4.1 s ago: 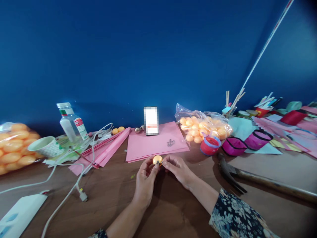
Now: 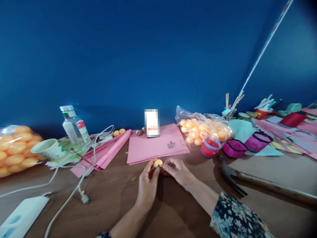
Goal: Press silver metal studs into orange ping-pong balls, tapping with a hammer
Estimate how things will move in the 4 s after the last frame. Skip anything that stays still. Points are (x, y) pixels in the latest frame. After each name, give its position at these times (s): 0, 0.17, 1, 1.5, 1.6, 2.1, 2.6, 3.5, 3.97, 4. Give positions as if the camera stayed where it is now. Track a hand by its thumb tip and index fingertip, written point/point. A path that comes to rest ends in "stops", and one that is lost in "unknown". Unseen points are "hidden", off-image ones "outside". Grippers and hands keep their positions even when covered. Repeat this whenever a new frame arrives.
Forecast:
claw hammer with wooden handle: (257, 181) (257, 181) (257, 181) (257, 181) (257, 181) (257, 181) (257, 181) (257, 181) (251, 186) (249, 186)
left hand: (159, 167)/(156, 158) (159, 168)/(156, 158) (160, 167)/(156, 159) (155, 166)/(156, 157) (157, 166)/(156, 157) (157, 167)/(159, 160) (163, 169)/(159, 158) (163, 170)/(159, 163) (156, 166)/(156, 156) (156, 167)/(156, 156)
right hand: (162, 166)/(164, 168) (162, 166)/(164, 168) (163, 167)/(160, 163) (164, 163)/(161, 160) (164, 164)/(160, 160) (165, 163)/(160, 161) (164, 164)/(161, 163) (236, 178)/(231, 161) (254, 190)/(241, 178) (252, 191)/(240, 180)

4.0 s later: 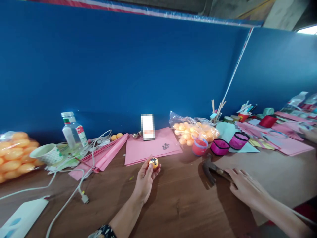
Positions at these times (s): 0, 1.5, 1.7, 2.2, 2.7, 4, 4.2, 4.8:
claw hammer with wooden handle: (232, 178) (184, 178) (183, 177) (180, 178) stops
left hand: (152, 164)/(152, 156) (158, 167)/(157, 158) (157, 166)/(158, 159) (157, 166)/(158, 158) (159, 168)/(157, 157) (159, 168)/(156, 161) (157, 166)/(156, 162) (155, 165)/(156, 160)
right hand: (234, 182)/(225, 173) (183, 187)/(184, 191) (182, 186)/(183, 192) (180, 187)/(179, 188) (181, 185)/(182, 187) (179, 189)/(177, 189) (178, 187)/(178, 190) (179, 185)/(178, 190)

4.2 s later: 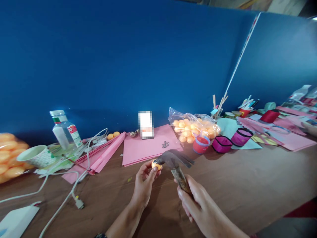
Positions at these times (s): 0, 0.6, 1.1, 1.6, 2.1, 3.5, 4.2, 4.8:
claw hammer with wooden handle: (181, 180) (181, 181) (181, 181) (181, 181) (180, 181) (182, 181) (223, 185) (238, 181)
left hand: (156, 167)/(155, 163) (154, 166)/(155, 160) (156, 167)/(153, 156) (159, 169)/(157, 158) stops
right hand: (180, 190)/(180, 193) (180, 188)/(180, 194) (180, 189)/(181, 193) (181, 189)/(182, 194) (180, 190)/(182, 194) (182, 193)/(184, 196) (222, 189)/(217, 181) (232, 181)/(226, 174)

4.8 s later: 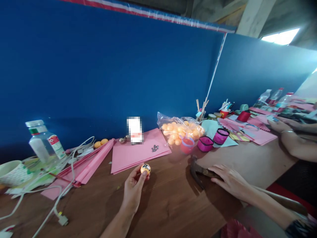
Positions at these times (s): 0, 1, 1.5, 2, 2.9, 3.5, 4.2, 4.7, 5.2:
claw hammer with wooden handle: (218, 176) (225, 169) stops
left hand: (146, 172)/(144, 163) (146, 172)/(144, 164) (146, 171)/(144, 163) (145, 172)/(143, 162) (140, 170)/(138, 161) (143, 170)/(141, 165) stops
right hand: (213, 177)/(208, 171) (163, 161)/(159, 156) unknown

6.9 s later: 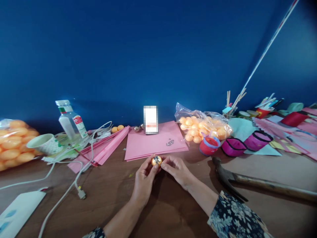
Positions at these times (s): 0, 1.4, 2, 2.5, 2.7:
right hand: (163, 165)/(163, 167) (162, 164)/(163, 165) (161, 162)/(162, 159) stops

